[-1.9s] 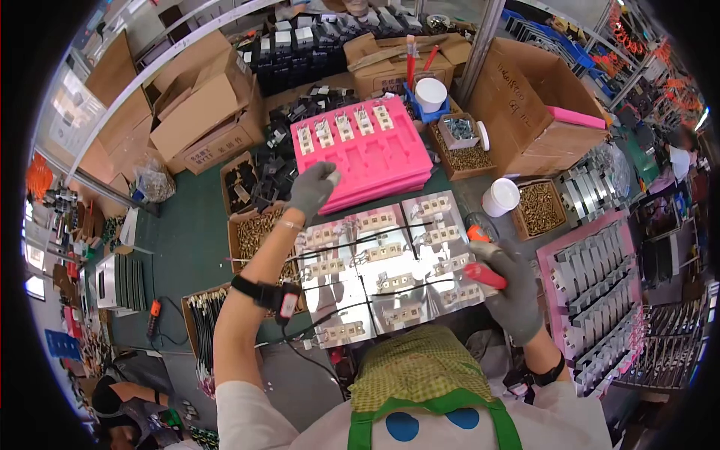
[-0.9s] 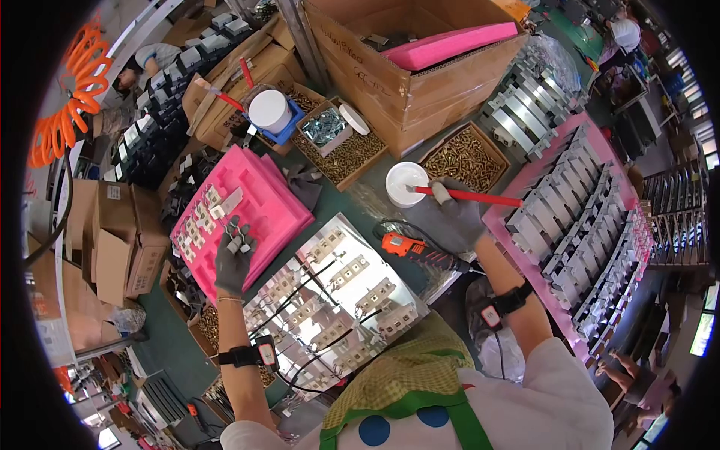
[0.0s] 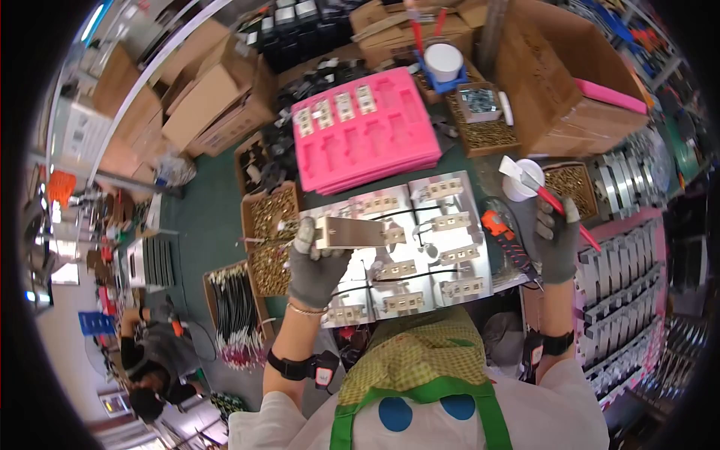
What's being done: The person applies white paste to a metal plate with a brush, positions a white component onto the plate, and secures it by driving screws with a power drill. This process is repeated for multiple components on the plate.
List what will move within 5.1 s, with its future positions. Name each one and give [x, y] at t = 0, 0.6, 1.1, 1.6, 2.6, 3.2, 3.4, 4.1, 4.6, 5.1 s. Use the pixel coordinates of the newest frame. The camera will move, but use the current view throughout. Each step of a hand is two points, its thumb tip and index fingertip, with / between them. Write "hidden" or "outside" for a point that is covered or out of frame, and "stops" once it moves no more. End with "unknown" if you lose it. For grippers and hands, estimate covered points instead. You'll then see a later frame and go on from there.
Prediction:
red-handled brush: [550, 200] [290, 368] [322, 383] [281, 386] [283, 385] [250, 380] [256, 377] [285, 378] [255, 302] [264, 318]
white rectangular module: [349, 233] [273, 324] [249, 337] [253, 343] [241, 336] [253, 342] [257, 339] [229, 333] [220, 374] [263, 359]
left hand: [301, 218]/[309, 250] [239, 309]/[260, 305] [220, 323]/[237, 315] [226, 328]/[239, 321] [246, 336]/[229, 313] [227, 338]/[241, 318] [228, 330]/[246, 314] [207, 328]/[215, 317] [196, 364]/[210, 355] [238, 363]/[234, 320]
right hand: [569, 198]/[549, 195] [295, 386]/[283, 356] [317, 389]/[308, 364] [278, 391]/[268, 366] [283, 397]/[271, 372] [259, 398]/[247, 368] [259, 390]/[249, 362] [285, 393]/[286, 366] [261, 337]/[287, 336] [282, 369]/[282, 343]

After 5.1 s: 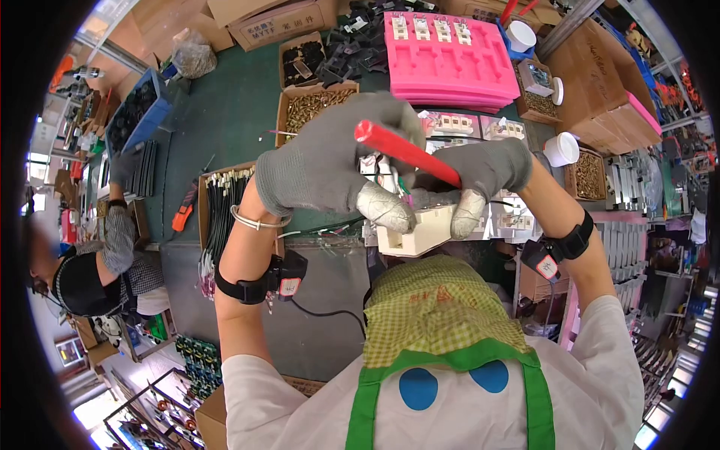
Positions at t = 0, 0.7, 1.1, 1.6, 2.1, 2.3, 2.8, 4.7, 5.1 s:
red-handled brush: [428, 164] [409, 190] [403, 191] [410, 185] [526, 147] [527, 123] [566, 16] [540, 15] [540, 15]
white rectangular module: [416, 231] [387, 189] [385, 188] [397, 179] stops
left hand: [404, 223]/[409, 146] [370, 209]/[364, 205] [369, 213]/[366, 208] [371, 215]/[367, 207] [515, 204]/[509, 218] [546, 170]/[534, 164] [475, 153]/[446, 117] [329, 103]/[311, 90] [325, 112]/[320, 106]
right hand: [457, 241]/[425, 216] [416, 201]/[415, 188] [421, 214]/[413, 189] [416, 199]/[415, 184] [530, 186]/[524, 160] [582, 170]/[574, 139] [563, 13]/[564, 14] [675, 351]/[686, 341] unknown

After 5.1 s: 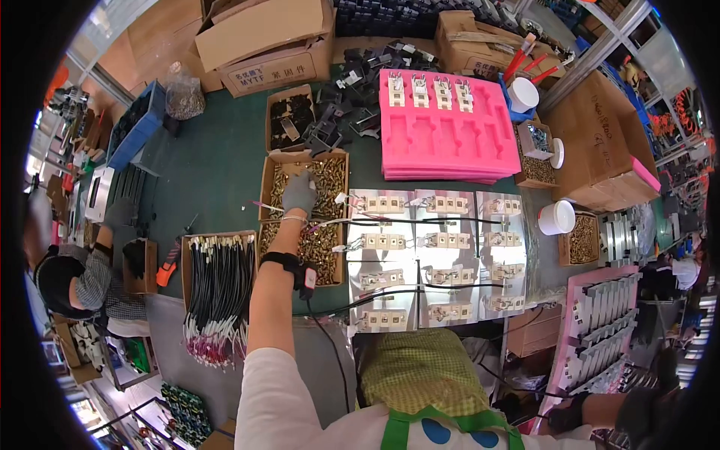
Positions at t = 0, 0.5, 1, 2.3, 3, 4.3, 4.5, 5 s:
orange power drill: hidden hidden [622, 403] [563, 364] [461, 157] [430, 148] [414, 155] [384, 164]
handful of brass screws: [300, 180] [283, 194] [384, 296] [399, 309] [331, 211] [322, 212] [322, 219] [328, 225]
left hand: [311, 185]/[306, 176] [275, 186]/[283, 181] [374, 272]/[389, 266] [400, 285]/[418, 307] [341, 217]/[340, 198] [318, 198]/[333, 200] [321, 206]/[333, 203] [326, 209]/[341, 216]

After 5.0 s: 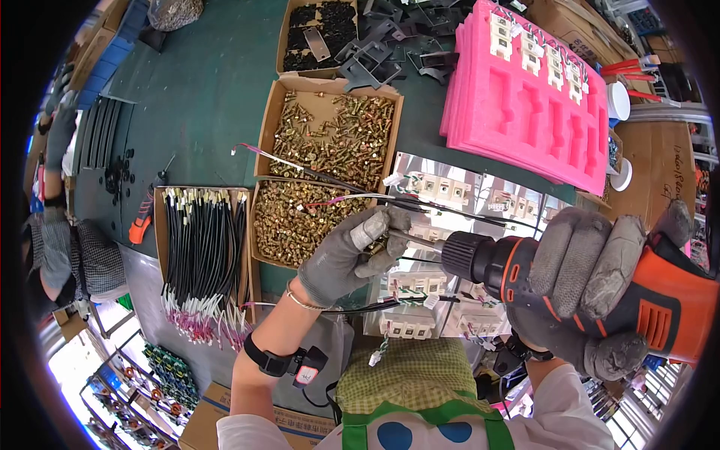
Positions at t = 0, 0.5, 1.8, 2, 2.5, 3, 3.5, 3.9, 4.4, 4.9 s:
orange power drill: [596, 287] [593, 293] [566, 196] [538, 187] [512, 185] [510, 181] [598, 229] [589, 227] stops
handful of brass screws: [378, 242] [375, 251] hidden hidden hidden hidden [343, 218] [340, 242] [328, 246] [344, 283]
left hand: [379, 214]/[400, 227] [385, 216]/[400, 241] [413, 196]/[412, 169] [414, 196]/[414, 168] [406, 207]/[396, 191] [403, 214]/[393, 202] [342, 203]/[359, 189] [337, 219]/[355, 214] [321, 218]/[335, 226] [340, 264]/[349, 249]
right hand: [632, 374]/[640, 281] [610, 366]/[617, 279] [520, 235]/[537, 148] [491, 225]/[512, 138] [450, 191]/[489, 115] [448, 176]/[496, 108] [572, 233]/[565, 192] [552, 227]/[548, 190] [553, 214]/[568, 168] [529, 197]/[552, 188]

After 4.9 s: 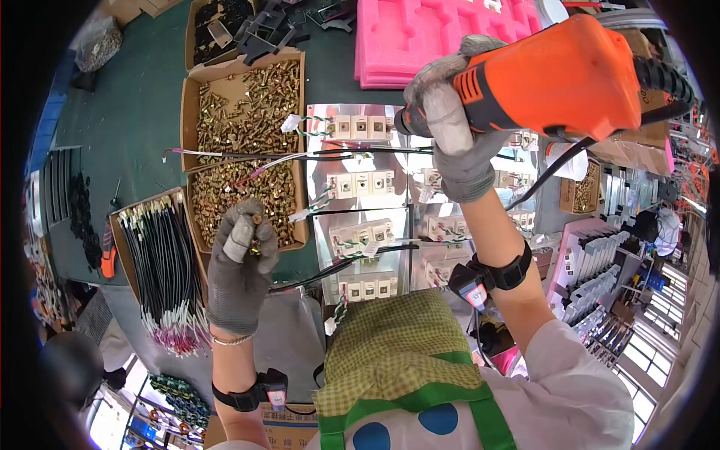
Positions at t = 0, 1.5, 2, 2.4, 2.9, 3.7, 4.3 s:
orange power drill: [518, 93] [668, 329] [665, 319] [642, 182] [604, 145] [651, 197] [660, 229]
handful of brass screws: [254, 243] [361, 252] [446, 241] hidden hidden [448, 175] [476, 195]
left hand: [242, 223]/[253, 207] [350, 226]/[377, 205] [454, 218]/[462, 211] [417, 161]/[405, 138] [419, 168]/[414, 150] [454, 162]/[459, 151] [487, 201]/[491, 189]

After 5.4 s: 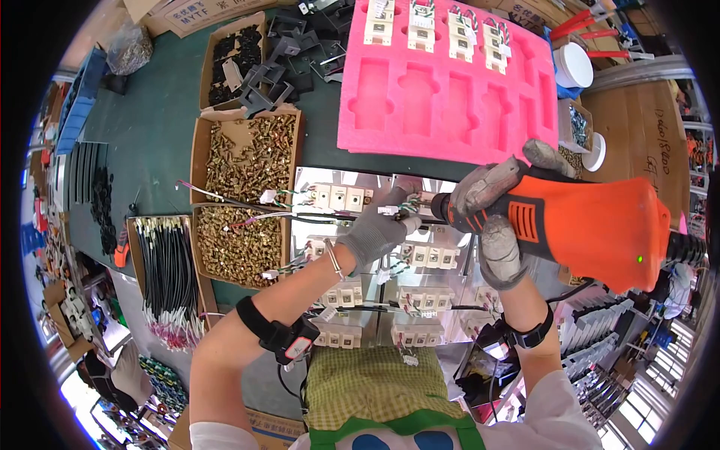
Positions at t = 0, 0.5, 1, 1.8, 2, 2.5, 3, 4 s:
orange power drill: [551, 222] [511, 230] [528, 214] [515, 239] [523, 226] [583, 252] [578, 246] [574, 236]
handful of brass screws: hidden hidden hidden [295, 309] [301, 328] [341, 329] [343, 333] [372, 385]
left hand: [417, 221]/[417, 193] [415, 216]/[414, 188] [394, 229]/[399, 202] [298, 275]/[320, 270] [301, 296]/[319, 283] [339, 315]/[353, 305] [336, 324]/[350, 310] [369, 380]/[377, 361]
right hand: [483, 224]/[518, 138] [449, 240]/[491, 148] [503, 212]/[507, 157] [455, 235]/[488, 189] [480, 223]/[516, 187] [544, 232]/[579, 202] [530, 221]/[566, 202] [522, 222]/[543, 212]

